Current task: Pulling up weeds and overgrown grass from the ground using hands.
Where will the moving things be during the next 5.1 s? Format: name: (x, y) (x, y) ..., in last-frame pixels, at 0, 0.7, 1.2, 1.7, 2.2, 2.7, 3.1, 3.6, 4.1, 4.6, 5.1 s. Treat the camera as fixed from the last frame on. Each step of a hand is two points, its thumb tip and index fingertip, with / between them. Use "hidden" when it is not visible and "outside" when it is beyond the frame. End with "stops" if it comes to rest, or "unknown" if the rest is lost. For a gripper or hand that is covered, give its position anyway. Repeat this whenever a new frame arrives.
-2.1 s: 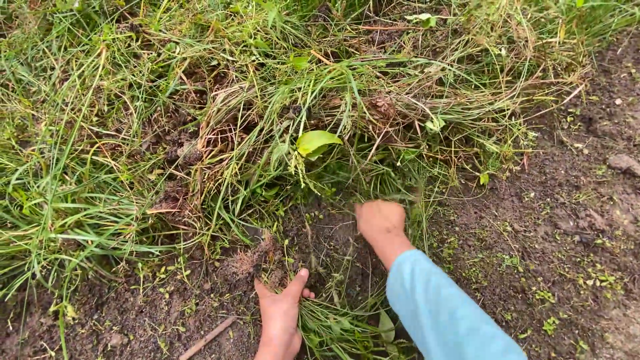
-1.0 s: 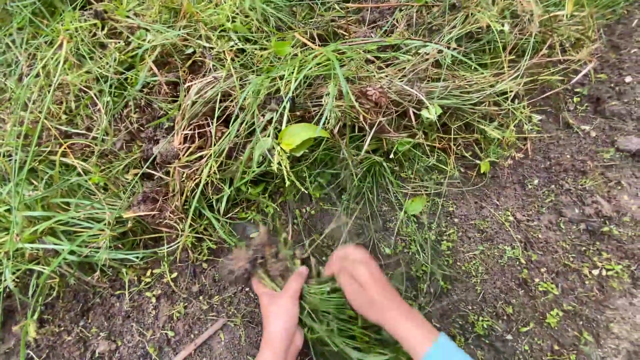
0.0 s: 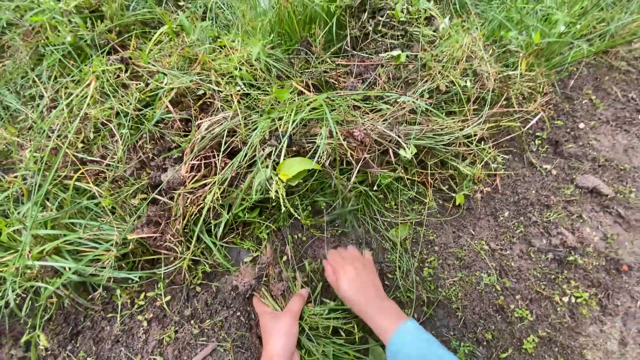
bunch of weeds with muddy roots: (300, 308) (296, 303) (298, 301) (305, 302) (316, 316) (315, 316) (361, 323) (310, 328) (324, 273) outside hidden
left hand: (303, 291)/(271, 283) (302, 287)/(271, 277) (303, 285)/(274, 274) (318, 283)/(289, 275) (319, 297)/(285, 279) (319, 299)/(274, 285) (371, 318)/(337, 291) (311, 314)/(276, 301) (334, 257)/(299, 251) outside (245, 168)/(247, 148)
right hand: (325, 268)/(334, 271) (358, 216)/(360, 217) (367, 204)/(363, 208) (337, 307)/(339, 302) (384, 239)/(396, 229) (399, 276)/(407, 261) (397, 286)/(400, 291) (360, 228)/(372, 220) (347, 267)/(336, 257) outside (281, 94)/(298, 69)

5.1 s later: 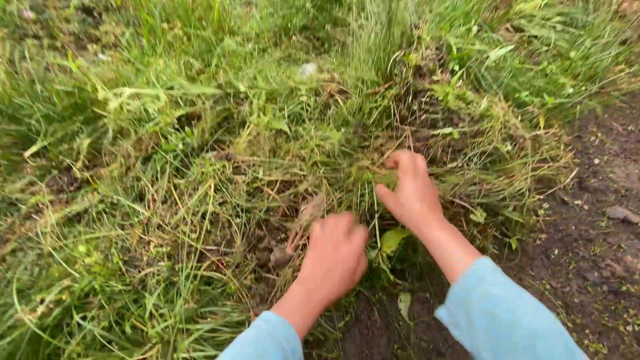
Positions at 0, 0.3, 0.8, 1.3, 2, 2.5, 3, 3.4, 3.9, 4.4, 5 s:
heap of tangled grass and weeds: (385, 190) (375, 191) (363, 195) (339, 180) (323, 169) (316, 192) stops
small tuft of thin grass: hidden hidden hidden hidden hidden hidden (281, 321) (281, 357) outside outside outside
left hand: (361, 252)/(358, 234) (303, 243)/(312, 238) (309, 272)/(332, 248) (241, 258)/(262, 252) (240, 194)/(247, 173) (304, 339)/(295, 320) (267, 350)/outside outside outside (262, 353)/(267, 359) (255, 356)/(260, 357)
right hand: (380, 186)/(392, 165) (376, 306)/(372, 293) (316, 327)/(302, 322) (352, 232)/(326, 225) (361, 209)/(348, 194) outside/(267, 350) (283, 338)/(290, 347) outside (271, 328)/(270, 296) (285, 312)/(291, 318) (309, 321)/(301, 301)

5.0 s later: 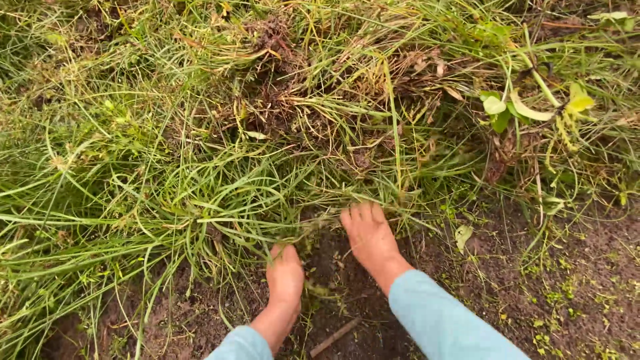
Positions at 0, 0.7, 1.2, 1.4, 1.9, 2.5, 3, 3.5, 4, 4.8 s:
heap of tangled grass and weeds: (405, 70) (405, 70) (405, 70) (405, 70) (402, 62) (391, 71) (394, 78) stops
small tuft of thin grass: (292, 256) (342, 259) (362, 252) (369, 256) hidden hidden hidden hidden hidden hidden
handful of long grass stalks: hidden hidden hidden hidden hidden hidden hidden (315, 224) (311, 215) (357, 226)
left hand: (291, 249)/(296, 251) (348, 236)/(356, 245) (374, 257)/(368, 262) (382, 263)/(376, 264) (323, 51)/outside (324, 174)/(323, 141) (317, 226)/(314, 218) (315, 226)/(325, 232) (303, 190)/(302, 194) (372, 211)/(370, 228)
right hand: (353, 229)/(348, 207) (354, 225)/(363, 233) (363, 263)/(351, 285) (375, 294)/(375, 288) (383, 257)/(381, 239) (326, 214)/(316, 196) (323, 203)/(338, 204) (344, 224)/(347, 232) (393, 236)/(389, 228) (399, 215)/(402, 225)

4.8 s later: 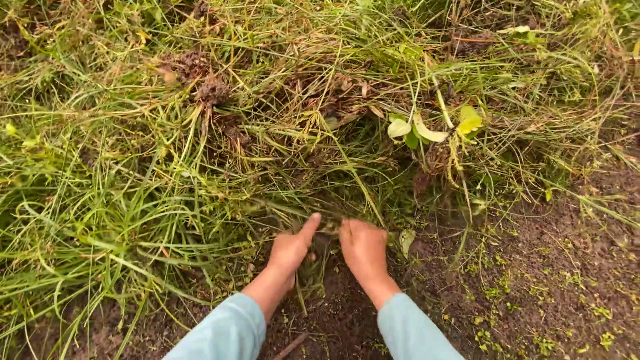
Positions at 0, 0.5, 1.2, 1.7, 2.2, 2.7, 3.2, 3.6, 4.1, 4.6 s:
handful of long grass stalks: (302, 238) (296, 237) (304, 237) (306, 240) (303, 235) (313, 221) (337, 235) (345, 223) outside hidden
left hand: (316, 222)/(316, 240) (308, 231)/(297, 230) (318, 238)/(316, 244) (320, 237)/(313, 235) (317, 234)/(318, 236) (327, 219)/(329, 223) (339, 219)/(334, 226) (328, 189)/(339, 201) outside (543, 20)/(516, 6)
right hand: (343, 224)/(347, 234) (327, 224)/(329, 198) (391, 229)/(388, 230) (355, 200)/(372, 194) (359, 190)/(354, 203) (365, 199)/(359, 206) (349, 258)/(331, 267) (325, 234)/(339, 223) outside outside

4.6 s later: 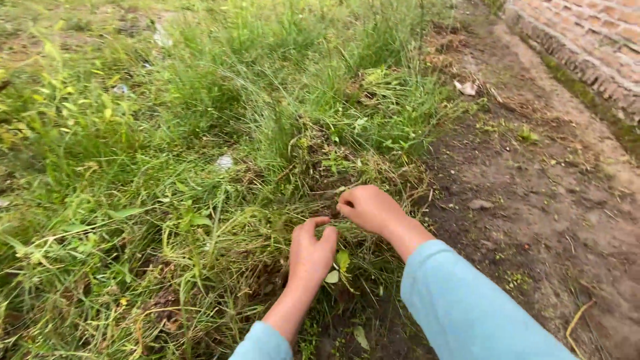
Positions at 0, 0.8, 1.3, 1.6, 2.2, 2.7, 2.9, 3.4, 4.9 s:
heap of tangled grass and weeds: (295, 255) (295, 255) (295, 255) (295, 255) (318, 231) (268, 198) (264, 195) (292, 198) (382, 126)
left hand: (331, 228)/(323, 219) (397, 219)/(381, 215) (411, 265)/(402, 259) (449, 304)/(437, 300) (347, 256)/(346, 238) (269, 244)/(263, 229) (273, 244)/(269, 230) (311, 261)/(293, 232) unknown
right hand: (338, 209)/(341, 207) (431, 197)/(430, 190) (414, 270)/(405, 264) (418, 257)/(424, 258) (367, 203)/(381, 206) (312, 141)/(312, 143) (282, 174)/(294, 162) (326, 206)/(343, 201) (503, 309)/(474, 323)

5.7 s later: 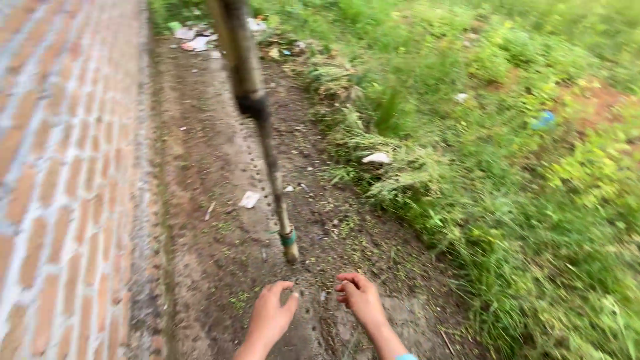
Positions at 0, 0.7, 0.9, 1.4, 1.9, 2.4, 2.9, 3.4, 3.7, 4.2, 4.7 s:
left hand: (297, 296)/(290, 285) (223, 319)/(224, 317) (218, 296)/(224, 302) (205, 223)/(202, 227) (184, 146)/(183, 147) (206, 92)/(206, 93) (189, 69)/(190, 71) (198, 43)/(199, 44) (200, 20)/(202, 21) outside (208, 1)/(206, 4)
right hand: (345, 282)/(340, 277) (274, 310)/(270, 312) (282, 278)/(278, 279) (242, 224)/(240, 226) (234, 139)/(232, 142) (238, 79)/(236, 82) (214, 61)/(213, 63) (224, 44)/(223, 45) (220, 6)/(218, 9) outside outside

